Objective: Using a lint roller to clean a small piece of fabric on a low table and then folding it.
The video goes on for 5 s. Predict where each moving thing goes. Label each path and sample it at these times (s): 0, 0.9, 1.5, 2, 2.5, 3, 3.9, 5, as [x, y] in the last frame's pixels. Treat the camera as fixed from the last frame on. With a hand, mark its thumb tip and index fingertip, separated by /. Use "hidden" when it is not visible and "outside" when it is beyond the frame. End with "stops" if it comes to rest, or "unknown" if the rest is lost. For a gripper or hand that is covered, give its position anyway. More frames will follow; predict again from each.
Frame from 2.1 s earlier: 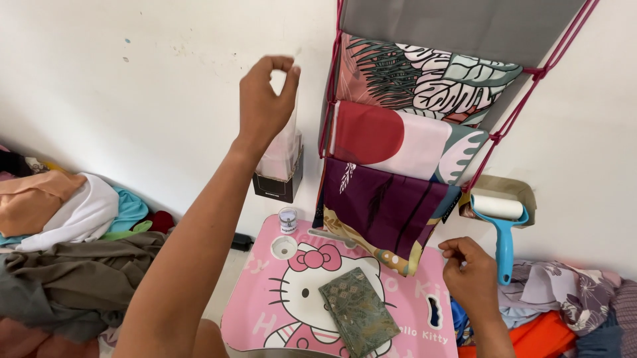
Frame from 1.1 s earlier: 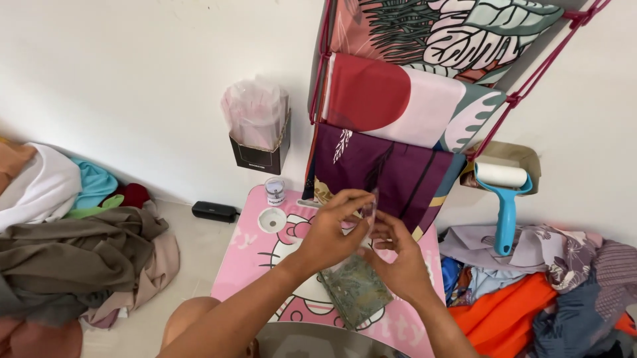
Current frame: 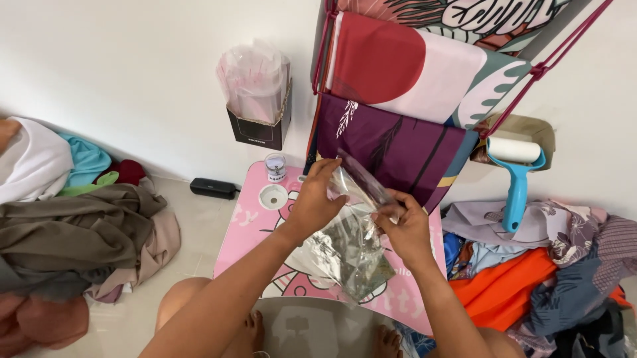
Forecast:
clear plastic bag: [345, 229] [323, 243] [306, 249] [310, 240] stops
folded green patterned cloth: [360, 266] [360, 266] [362, 251] [369, 252] [361, 253] [358, 254] [358, 247] [367, 262]
left hand: [345, 197]/[340, 160] [309, 257]/[314, 237] [305, 256]/[301, 235] [319, 260]/[318, 234] [324, 272]/[320, 230] [278, 187]/[284, 186] [271, 161]/[271, 164] [365, 227]/[364, 228]
right hand: [374, 215]/[387, 192] [354, 240]/[360, 226] [366, 293]/[356, 267] [366, 278]/[361, 258] [357, 284]/[349, 266] [367, 302]/[354, 275] [355, 274]/[348, 251] [369, 224]/[369, 222]

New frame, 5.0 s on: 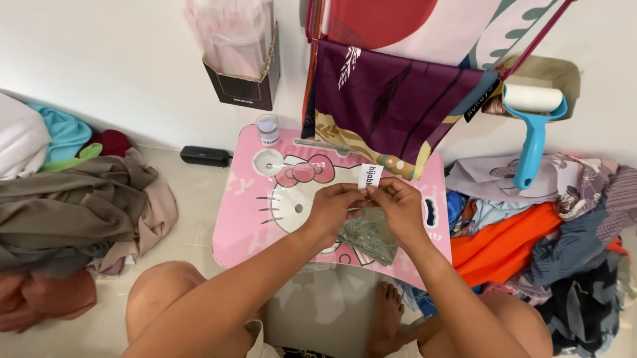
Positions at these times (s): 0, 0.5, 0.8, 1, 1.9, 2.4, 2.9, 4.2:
folded green patterned cloth: [370, 234] [370, 234] [370, 234] [370, 234] [365, 223] [371, 219] [369, 217] [372, 210]
small white printed label: [370, 177] [373, 214] [375, 211] [375, 208] [368, 209] [371, 209] [371, 209] [375, 204]
left hand: [367, 190]/[365, 191] [347, 243]/[358, 223] [344, 247]/[355, 222] [343, 242]/[353, 221] [338, 236]/[348, 223] [344, 233]/[348, 227] [339, 237]/[348, 224] [343, 209]/[348, 194]
right hand: [370, 187]/[371, 184] [380, 219]/[379, 209] [382, 217]/[380, 206] [381, 217]/[383, 200] [372, 222]/[372, 207] [356, 253]/[363, 227] [370, 249]/[364, 226] [399, 236]/[394, 220]

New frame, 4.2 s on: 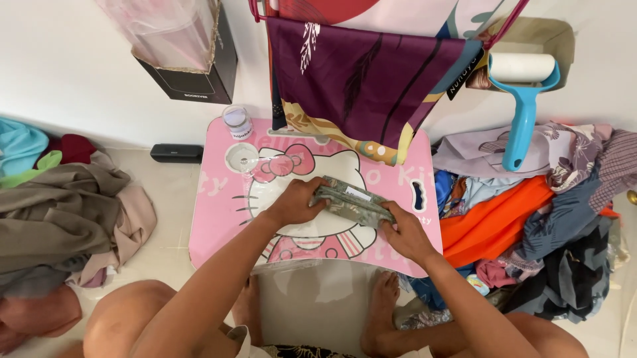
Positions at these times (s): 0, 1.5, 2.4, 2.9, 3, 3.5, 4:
clear plastic bag: [289, 219] [289, 219] [289, 219] [289, 219] [289, 219] [289, 219] [197, 209]
folded green patterned cloth: [352, 204] [343, 196] [346, 215] [343, 237] [343, 233] [359, 231] [368, 221]
left hand: [324, 202]/[328, 186] [327, 191]/[324, 183] [336, 190]/[329, 182] [325, 193]/[321, 198] [319, 179]/[319, 187] [264, 218]/[207, 184] [211, 194]/[201, 193]
right hand: [384, 226]/[378, 208] [350, 207]/[355, 182] [352, 218]/[356, 209] [339, 237]/[322, 209] [343, 234]/[327, 204] [361, 229]/[347, 195] [374, 215]/[359, 180]

